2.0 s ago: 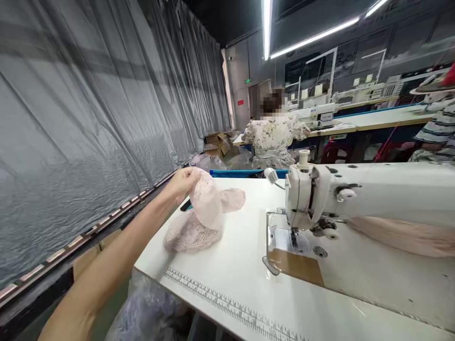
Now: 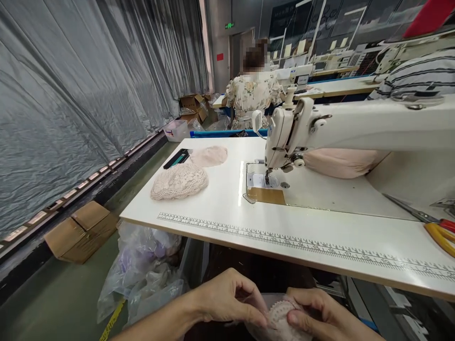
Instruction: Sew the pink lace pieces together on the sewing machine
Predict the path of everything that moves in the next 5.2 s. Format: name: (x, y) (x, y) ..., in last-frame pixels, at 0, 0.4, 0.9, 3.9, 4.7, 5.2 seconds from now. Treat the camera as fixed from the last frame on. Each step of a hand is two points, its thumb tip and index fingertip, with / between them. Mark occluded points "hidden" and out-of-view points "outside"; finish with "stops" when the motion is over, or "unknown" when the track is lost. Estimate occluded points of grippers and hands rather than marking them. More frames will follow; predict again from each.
pink lace cup with mesh lining: (277, 317) (271, 313) (271, 311) (283, 324) (281, 327) (279, 330)
left hand: (277, 328)/(267, 322) (266, 327)/(263, 314) (277, 319)/(265, 313) outside/(264, 335) (273, 340)/(276, 333) outside/(270, 336)
right hand: (282, 314)/(295, 335) (275, 310)/(286, 316) (274, 307)/(283, 315) (298, 305)/(305, 324) (285, 317)/(297, 336) (289, 325)/(296, 336)

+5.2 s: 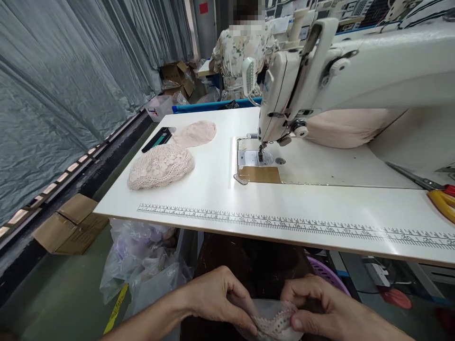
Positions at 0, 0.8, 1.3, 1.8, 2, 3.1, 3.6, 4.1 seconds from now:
pink lace cup with mesh lining: (274, 321) (278, 323) (277, 322) (283, 323) (280, 322) (282, 313) (270, 315) (273, 313)
left hand: outside/(263, 323) outside/(271, 326) (279, 332)/(272, 324) (278, 330)/(277, 323) (279, 328)/(276, 323) (282, 326)/(282, 317) (273, 312)/(272, 308) (268, 326)/(270, 314)
right hand: (285, 321)/(291, 324) (293, 331)/(290, 318) (284, 324)/(294, 328) (298, 332)/(299, 332) (290, 322)/(294, 330) (286, 322)/(289, 320) (279, 317)/(293, 316) (282, 312)/(298, 311)

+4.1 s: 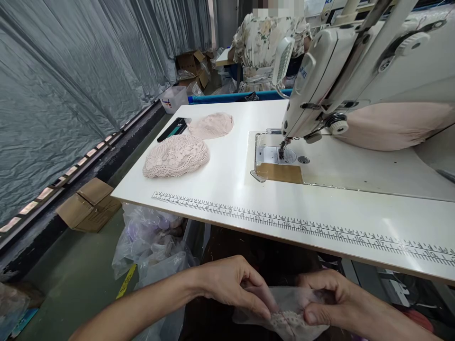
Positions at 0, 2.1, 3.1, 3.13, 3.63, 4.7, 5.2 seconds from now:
pink lace cup with mesh lining: (286, 315) (205, 160) (206, 124) stops
pink lace piece: hidden hidden hidden hidden (184, 156) (128, 159) (242, 191)
pink lace piece: hidden hidden hidden hidden hidden (245, 148) (432, 202)
left hand: (284, 328)/(283, 315) (156, 156)/(173, 144) (184, 150)/(188, 148) (184, 155)/(187, 153) (185, 150)/(185, 148) (85, 124)/(91, 121) (258, 166)/(262, 163)
right hand: (299, 316)/(314, 317) (195, 123)/(205, 137) (195, 129)/(198, 135) (192, 134)/(197, 141) (185, 134)/(194, 143) (294, 89)/(282, 126) (400, 171)/(398, 190)

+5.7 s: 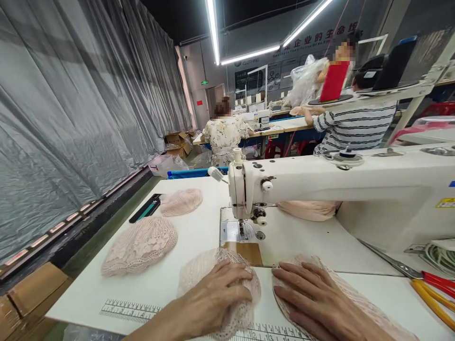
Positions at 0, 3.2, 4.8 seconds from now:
pink lace piece: (217, 289) (214, 263) (214, 263)
left hand: (234, 295)/(253, 302) (306, 247)/(316, 232) outside/(435, 298)

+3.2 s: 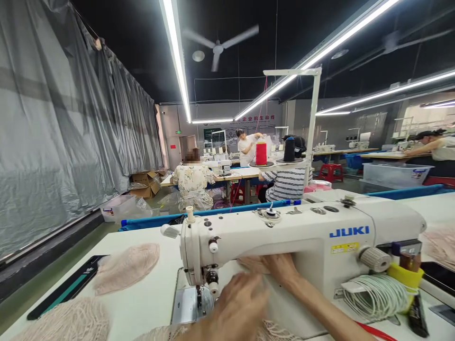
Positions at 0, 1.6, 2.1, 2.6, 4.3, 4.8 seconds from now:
left hand: (261, 318)/(268, 295) outside unknown

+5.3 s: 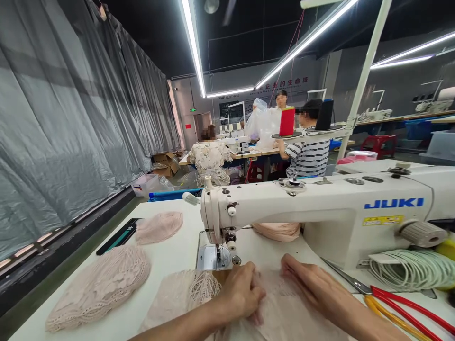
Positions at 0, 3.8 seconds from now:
sheer pink mesh piece: (281, 308) outside
left hand: (261, 293)/(262, 287) outside

